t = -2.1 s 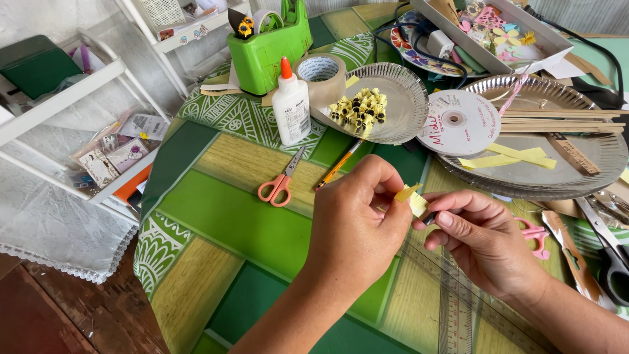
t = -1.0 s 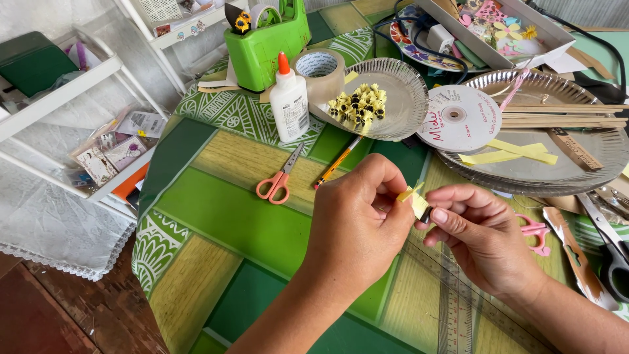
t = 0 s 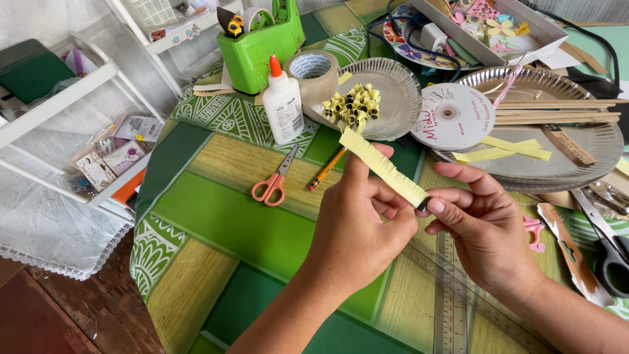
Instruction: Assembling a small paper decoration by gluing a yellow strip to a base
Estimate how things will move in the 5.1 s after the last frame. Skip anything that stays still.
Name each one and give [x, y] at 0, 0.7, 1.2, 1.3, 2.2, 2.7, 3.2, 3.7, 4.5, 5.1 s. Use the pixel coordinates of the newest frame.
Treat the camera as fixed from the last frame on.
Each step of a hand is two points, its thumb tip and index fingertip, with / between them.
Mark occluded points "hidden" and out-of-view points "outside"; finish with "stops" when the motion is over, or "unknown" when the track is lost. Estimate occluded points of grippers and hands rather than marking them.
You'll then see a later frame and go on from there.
yellow fringed paper strip with black rolled end: [384, 169] [393, 160] [400, 157] [401, 152] [419, 165] [427, 180] [422, 180] [403, 156] [402, 158] [399, 159]
left hand: [409, 212]/[392, 154] [420, 210]/[401, 177] [432, 211]/[405, 164] [431, 209]/[403, 164] [432, 207]/[398, 167] [429, 210]/[407, 164] [411, 191]/[384, 151] [420, 196]/[385, 146] [420, 197]/[384, 146] [414, 193]/[380, 146]
right hand: [437, 204]/[438, 168] [443, 199]/[450, 165] [446, 203]/[457, 167] [447, 203]/[459, 166] [448, 213]/[462, 164] [448, 210]/[471, 159] [446, 206]/[467, 157] [441, 211]/[462, 160] [438, 215]/[452, 165] [434, 217]/[440, 202]

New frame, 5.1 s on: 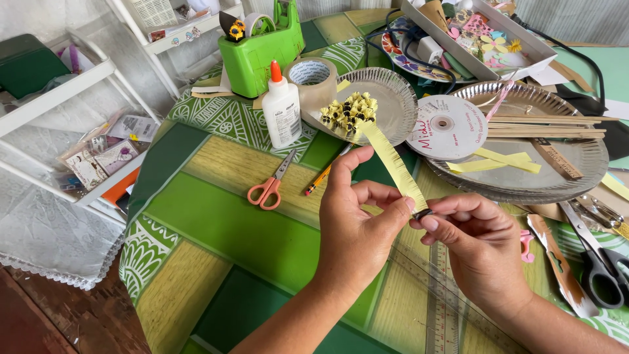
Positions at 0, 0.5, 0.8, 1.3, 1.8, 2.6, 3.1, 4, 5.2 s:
yellow fringed paper strip with black rolled end: [395, 166] [395, 170] [391, 175] [385, 180] [386, 185] [390, 177] [394, 174] [414, 163] [430, 159]
left hand: [410, 200]/[377, 153] [410, 200]/[381, 157] [412, 201]/[385, 157] [411, 210]/[389, 152] [415, 217]/[395, 147] [413, 214]/[394, 143] [404, 217]/[391, 148] [423, 220]/[396, 141] [424, 220]/[399, 143]
right hand: [428, 225]/[435, 210] [432, 219]/[436, 207] [433, 217]/[440, 206] [435, 214]/[444, 200] [437, 211]/[446, 196] [436, 213]/[439, 189] [431, 223]/[433, 181] [439, 213]/[444, 180] [436, 221]/[455, 173]

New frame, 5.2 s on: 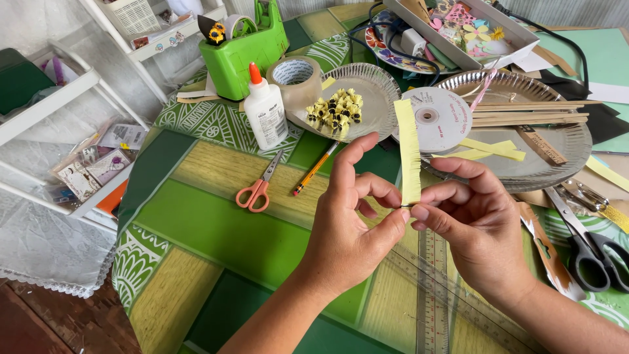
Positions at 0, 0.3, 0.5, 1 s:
yellow fringed paper strip with black rolled end: [410, 153] [407, 154] [432, 174] [441, 166]

